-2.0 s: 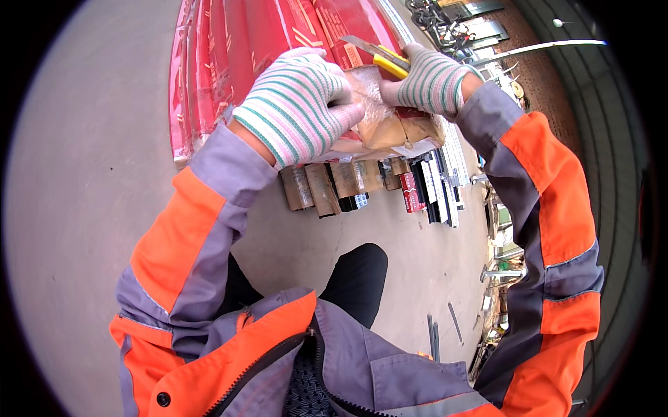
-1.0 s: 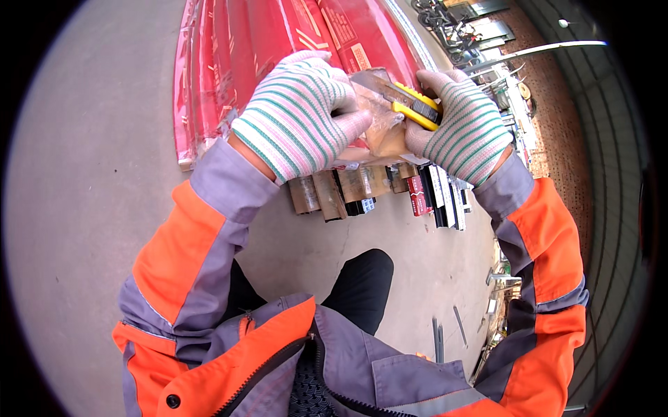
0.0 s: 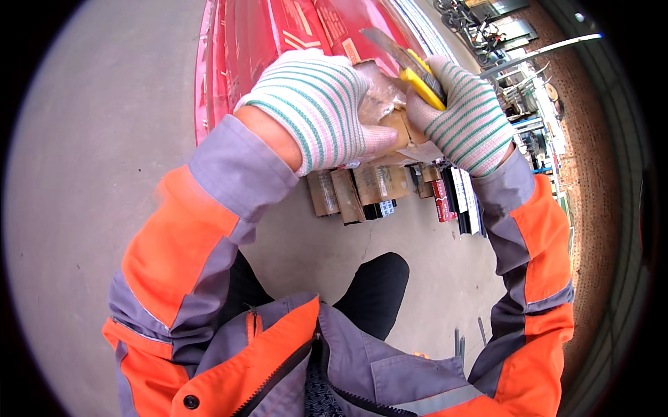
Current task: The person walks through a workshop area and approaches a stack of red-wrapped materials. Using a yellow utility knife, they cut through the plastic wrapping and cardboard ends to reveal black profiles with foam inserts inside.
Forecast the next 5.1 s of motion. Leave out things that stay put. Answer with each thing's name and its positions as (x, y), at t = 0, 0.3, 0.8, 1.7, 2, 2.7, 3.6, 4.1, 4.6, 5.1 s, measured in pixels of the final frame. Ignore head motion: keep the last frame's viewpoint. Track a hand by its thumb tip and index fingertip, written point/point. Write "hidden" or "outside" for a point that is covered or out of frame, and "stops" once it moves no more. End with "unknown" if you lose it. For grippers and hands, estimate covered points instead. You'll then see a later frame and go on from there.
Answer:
yellow utility knife: (420, 78) (450, 62) (439, 80) (441, 83) (400, 70) (391, 44) (448, 35) (447, 48) (452, 48) (447, 40)
long red plastic-wrapped carton of black profiles: (386, 81) (392, 76) (393, 83) (388, 83) (382, 86) (382, 82) (404, 78) (416, 90) (410, 87) (388, 78)
left hand: (380, 134)/(337, 112) (374, 110)/(344, 105) (371, 105)/(351, 109) (358, 106)/(337, 107) (365, 107)/(341, 99) (349, 101)/(331, 109) (347, 102)/(328, 106) (356, 93)/(371, 74) (372, 83)/(369, 70) (337, 70)/(342, 59)
right hand: (413, 96)/(420, 82) (423, 75)/(425, 67) (404, 92)/(423, 81) (413, 98)/(428, 70) (388, 111)/(411, 60) (388, 72)/(402, 51) (418, 47)/(415, 32) (409, 50)/(410, 36) (421, 53)/(414, 35) (413, 55)/(407, 34)

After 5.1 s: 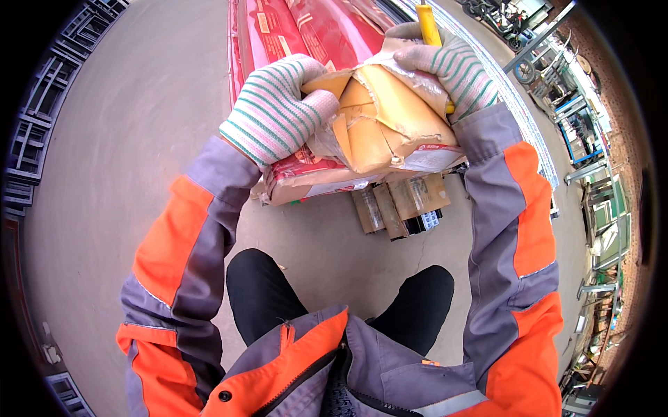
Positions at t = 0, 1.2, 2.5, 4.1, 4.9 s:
yellow utility knife: (430, 29) (399, 85) (402, 53) (452, 56) (464, 60)
long red plastic-wrapped carton of black profiles: (380, 89) (361, 83) (378, 95) (392, 90) (410, 93)
left hand: (322, 95)/(330, 82) (340, 91)/(333, 76) (381, 151)/(343, 133) (368, 162)/(364, 156) (376, 148)/(388, 143)
right hand: (398, 57)/(390, 36) (397, 103)/(405, 74) (394, 80)/(391, 50) (426, 73)/(432, 94) (436, 77)/(435, 86)

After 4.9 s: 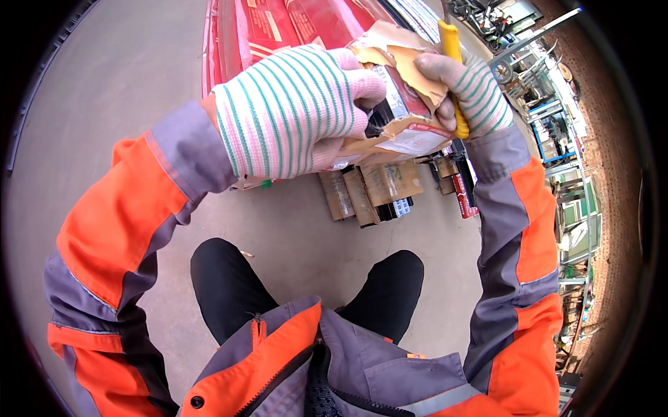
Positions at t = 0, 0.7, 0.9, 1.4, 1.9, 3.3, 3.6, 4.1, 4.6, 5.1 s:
long red plastic-wrapped carton of black profiles: (395, 71) (388, 67) (375, 71) (377, 72) (383, 75) (378, 75) (377, 74) (374, 76) stops
left hand: (356, 123)/(370, 118) (339, 139)/(356, 122) (326, 143)/(341, 125) (345, 151)/(330, 131) (360, 118)/(342, 110) (344, 100)/(327, 69) (344, 87)/(335, 71) (336, 71)/(340, 58) (346, 164)/(355, 129) (378, 212)/(375, 184)
right hand: (421, 58)/(418, 68) (427, 56)/(425, 70) (427, 53)/(422, 69) (430, 53)/(435, 74) (427, 54)/(425, 68) (426, 55)/(425, 66) (428, 57)/(429, 71) (433, 59)/(420, 74) (430, 54)/(424, 71) (433, 52)/(427, 67)

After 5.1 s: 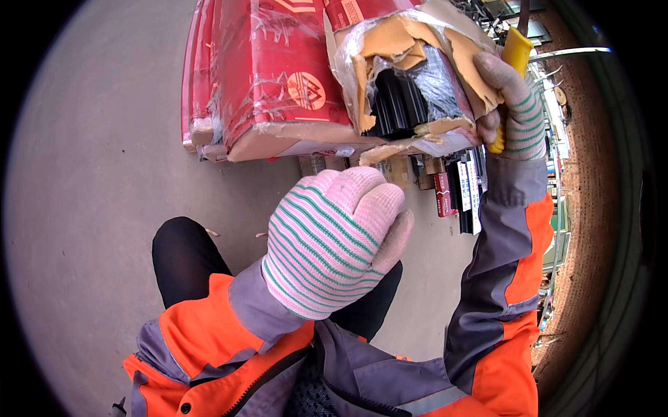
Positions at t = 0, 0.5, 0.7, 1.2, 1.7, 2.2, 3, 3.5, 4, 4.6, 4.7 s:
yellow utility knife: (516, 55) (513, 57) (514, 53) (518, 74) (497, 123) (498, 124) (490, 118) (491, 121) (510, 62) (490, 41) (499, 47)
long red plastic-wrapped carton of black profiles: (411, 65) (411, 70) (414, 68) (406, 74) (412, 90) (413, 89) (443, 98) (440, 103) (425, 87) (408, 78) (419, 81)
cardboard end flap with white label: (438, 142) (442, 136) (440, 135) (417, 245) hidden hidden (298, 224) stops
left hand: (389, 219)/(397, 189) (409, 151)/(398, 137) (410, 154)/(416, 141) (406, 255)/(400, 247) (370, 157)/(395, 131) (364, 164)/(393, 138) (411, 111)/(438, 98) (441, 74)/(457, 78) (453, 42)/(441, 42) (430, 10)/(417, 14) (442, 15)/(424, 21)
right hand: (484, 60)/(468, 72) (478, 57)/(475, 83) (478, 55)/(473, 75) (494, 59)/(476, 60) (484, 52)/(484, 81) (486, 52)/(479, 70) (479, 40)/(464, 41) (480, 40)/(461, 37) (484, 45)/(464, 37) (453, 48)/(452, 57) (463, 52)/(462, 62)

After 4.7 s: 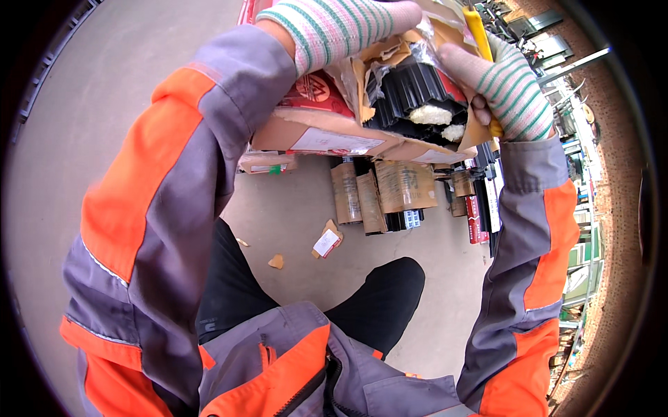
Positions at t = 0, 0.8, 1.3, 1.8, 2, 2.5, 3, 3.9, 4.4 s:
yellow utility knife: (478, 36) (478, 33) (480, 33) (481, 33) (485, 33) (491, 52) (490, 125) (498, 127) (470, 132)
torn tan cardboard strip: hidden hidden hidden hidden hidden hidden hidden (467, 111) (448, 108)
left hand: (417, 16)/(406, 25) (372, 61)/(364, 55) (362, 55)/(360, 53) (359, 56)/(360, 56) (355, 57)/(360, 55) (352, 59)/(363, 51) (346, 57)/(352, 47) (354, 62)/(355, 49) (344, 59)/(348, 47)
right hand: (444, 46)/(451, 60) (446, 44)/(460, 71) (446, 49)/(466, 76) (449, 47)/(454, 68) (454, 47)/(454, 64) (440, 35)/(435, 40) (466, 52)/(458, 55) (456, 124)/(478, 95) (430, 124)/(480, 104)

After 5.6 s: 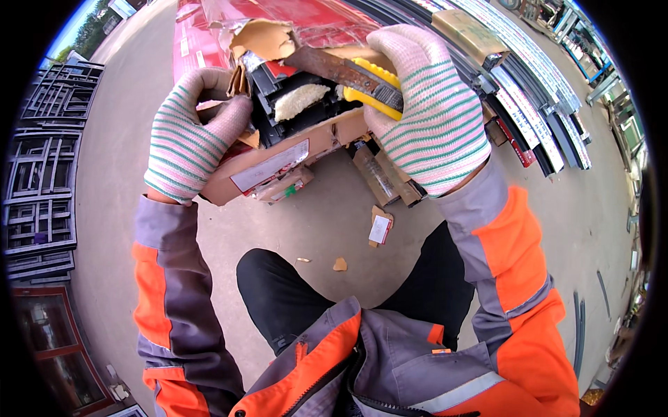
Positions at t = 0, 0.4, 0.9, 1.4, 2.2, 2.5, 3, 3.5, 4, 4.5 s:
yellow utility knife: (371, 88) (369, 91) (385, 63) (396, 92) (414, 17) (439, 25) (410, 70) (402, 74) (419, 65) (408, 55)
torn tan cardboard strip: (353, 52) (355, 55) (332, 54) (375, 55) (386, 13) (407, 35) hidden hidden hidden hidden
left hand: (245, 99)/(239, 87) (245, 98)/(237, 88) (242, 103)/(236, 86) (232, 109)/(230, 86) (226, 108)/(225, 87) (222, 110)/(220, 86) (219, 111)/(214, 87) (219, 110)/(218, 86) (219, 109)/(218, 86) (214, 115)/(212, 90)
right hand: (376, 98)/(375, 36) (381, 102)/(383, 32) (393, 70)/(401, 27) (373, 100)/(390, 43) (375, 5)/outside (400, 10)/(405, 2) (371, 82)/(380, 68) (378, 74)/(387, 67) (387, 64)/(388, 63) (383, 56)/(382, 63)

